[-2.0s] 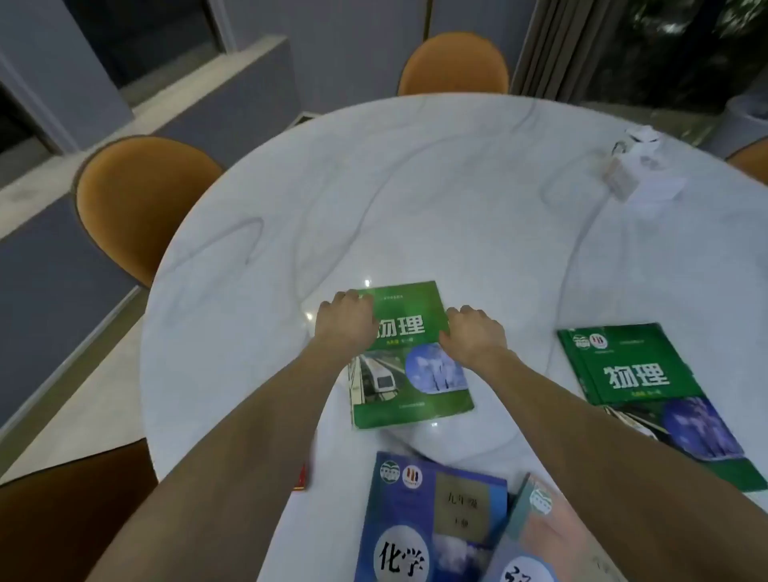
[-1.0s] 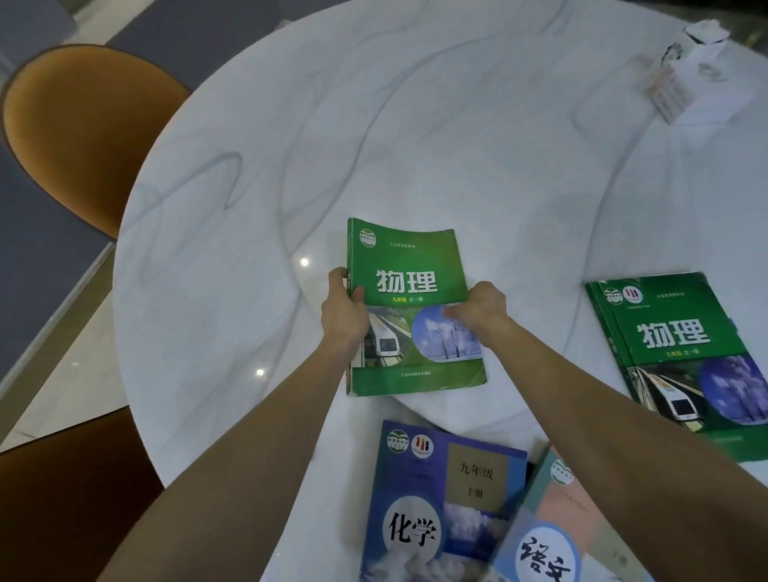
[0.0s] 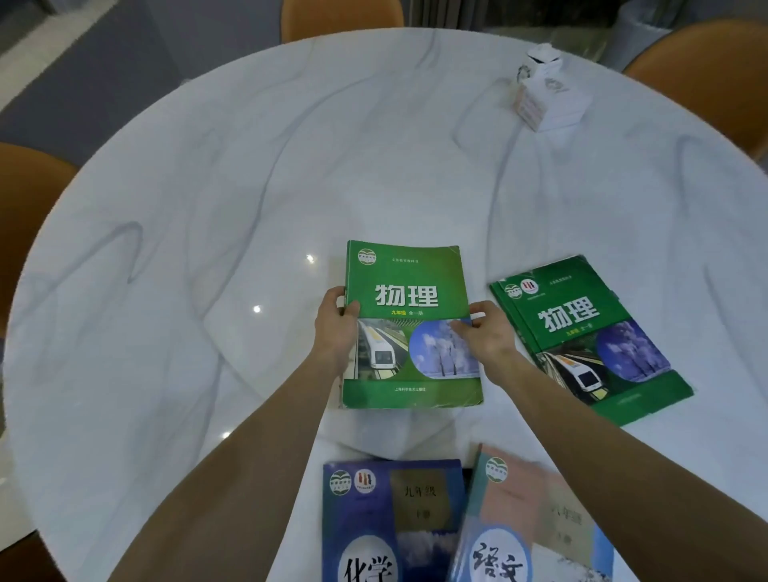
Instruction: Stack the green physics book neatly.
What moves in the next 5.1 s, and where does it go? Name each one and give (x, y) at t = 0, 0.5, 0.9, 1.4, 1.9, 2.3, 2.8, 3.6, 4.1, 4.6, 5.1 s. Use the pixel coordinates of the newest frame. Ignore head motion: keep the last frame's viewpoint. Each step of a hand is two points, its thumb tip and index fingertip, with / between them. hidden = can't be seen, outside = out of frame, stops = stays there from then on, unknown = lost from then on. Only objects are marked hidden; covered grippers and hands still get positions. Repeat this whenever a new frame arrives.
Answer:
light green physics book: (408, 324) (428, 334) (427, 336) (422, 336) (422, 336) (422, 336) (422, 336) (422, 336) (422, 336) hidden hidden
dark green physics book: (586, 337) (586, 337) (586, 337) (586, 337) (586, 337) (588, 343) (589, 342) (576, 327) (477, 315) (430, 327) (427, 328)
left hand: (352, 306)/(349, 291) (375, 312)/(371, 299) (372, 317)/(371, 312) (427, 323)/(424, 311) (523, 335)/(515, 321) (551, 325)/(521, 306) (552, 333)/(523, 306) (526, 311)/(505, 279) (421, 294)/(408, 272) (380, 304)/(379, 284) (378, 315)/(368, 313)
right hand: (454, 322)/(468, 309) (476, 334)/(486, 324) (480, 334)/(489, 331) (516, 329)/(524, 322) (613, 326)/(619, 318) (619, 329)/(640, 325) (612, 330)/(637, 328) (626, 318)/(634, 311) (522, 311)/(528, 300) (482, 325)/(477, 324) (481, 328)/(481, 341)

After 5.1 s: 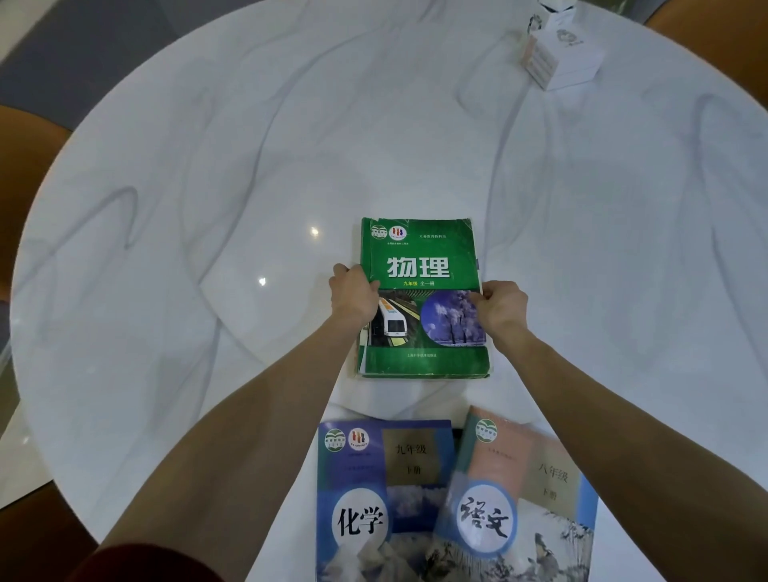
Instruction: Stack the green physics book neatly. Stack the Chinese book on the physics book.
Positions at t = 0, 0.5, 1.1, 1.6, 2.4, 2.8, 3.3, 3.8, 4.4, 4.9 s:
Chinese textbook with illustrated cover: (516, 526) (516, 526) (516, 526) (516, 526) (507, 538) (513, 548) (511, 527) (460, 402) (422, 290) (421, 292)
left hand: (372, 281)/(363, 279) (369, 282)/(362, 282) (390, 292)/(383, 287) (446, 374)/(439, 355) (461, 501)/(451, 472) (465, 521)/(465, 474) (452, 493)/(460, 451) (395, 376)/(391, 337) (365, 280)/(366, 257) (362, 281)/(362, 278)
right hand: (475, 294)/(475, 307) (474, 297)/(479, 310) (491, 307)/(495, 308) (532, 400)/(532, 391) (555, 575)/(561, 560) (561, 578)/(581, 552) (593, 559)/(605, 521) (536, 392)/(546, 360) (482, 282)/(482, 265) (482, 291)/(474, 299)

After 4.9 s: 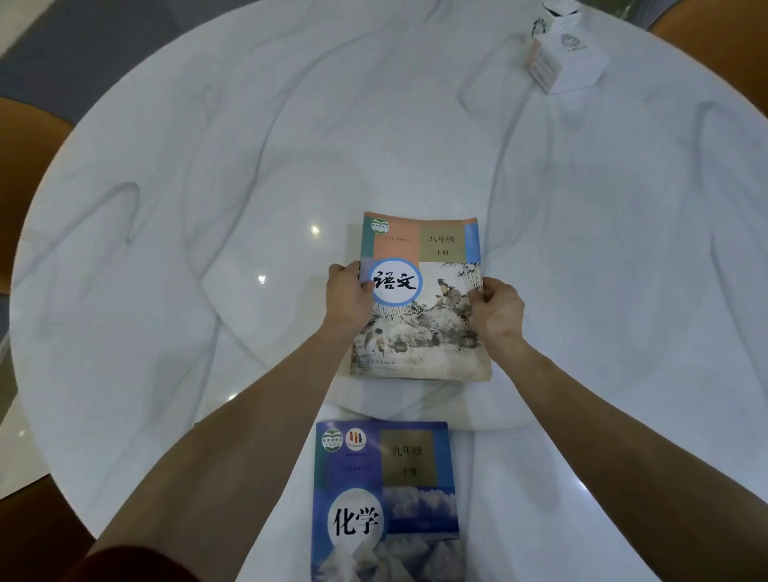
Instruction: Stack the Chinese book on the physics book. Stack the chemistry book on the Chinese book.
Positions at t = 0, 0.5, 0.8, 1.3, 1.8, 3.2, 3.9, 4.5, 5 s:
Chinese textbook with illustrated cover: (421, 294) (422, 297) (423, 299) (416, 310) (416, 310) (416, 310) (416, 310) hidden hidden
blue chemistry book: (386, 528) (386, 528) (386, 528) (386, 528) (386, 528) (381, 546) (418, 375) (429, 290) (426, 294)
left hand: (363, 282)/(363, 279) (366, 286)/(361, 283) (367, 286)/(360, 282) (360, 309)/(355, 301) (343, 408)/(338, 390) (306, 544)/(313, 521) (343, 355)/(351, 342) (364, 274)/(370, 270) (368, 291)/(362, 282)
right hand: (481, 294)/(474, 302) (484, 297)/(477, 304) (483, 295)/(475, 304) (480, 314)/(486, 308) (441, 428)/(450, 419) (449, 558)/(449, 557) (486, 377)/(488, 382) (486, 287)/(484, 288) (484, 289)/(478, 298)

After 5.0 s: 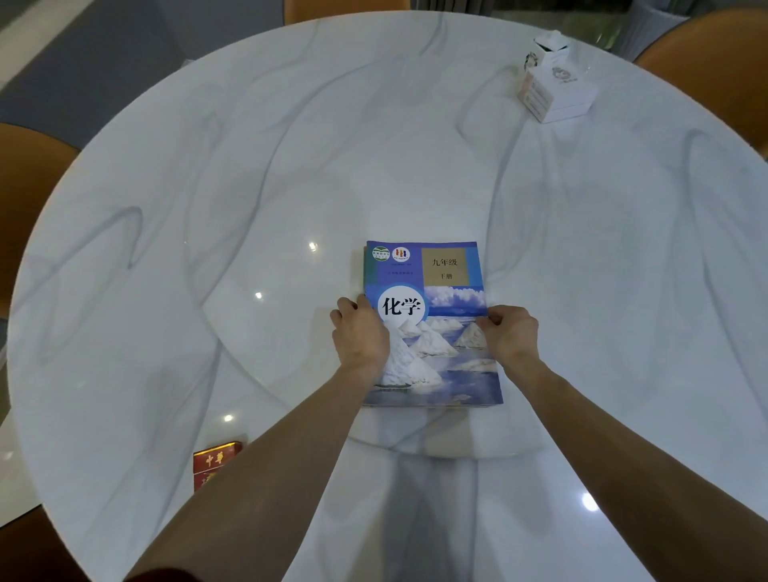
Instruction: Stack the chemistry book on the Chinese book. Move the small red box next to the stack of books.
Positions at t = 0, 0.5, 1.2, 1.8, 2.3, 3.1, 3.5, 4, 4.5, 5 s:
small red box: (216, 469) (216, 469) (216, 469) (216, 469) (224, 477) (274, 443) (400, 404) (580, 395) (710, 393) (748, 374)
left hand: (369, 316)/(364, 307) (367, 320)/(360, 313) (321, 365)/(317, 348) (209, 488)/(198, 441) (220, 524)/(209, 446) (285, 489)/(266, 413) (418, 453)/(401, 369) (601, 443)/(577, 368) (736, 437)/(709, 366) (766, 410)/(742, 354)
right hand: (484, 315)/(479, 323) (482, 315)/(484, 319) (395, 350)/(405, 332) (247, 455)/(260, 436) (222, 482)/(244, 466) (295, 452)/(295, 427) (428, 418)/(426, 392) (623, 409)/(611, 390) outside/(753, 395) outside

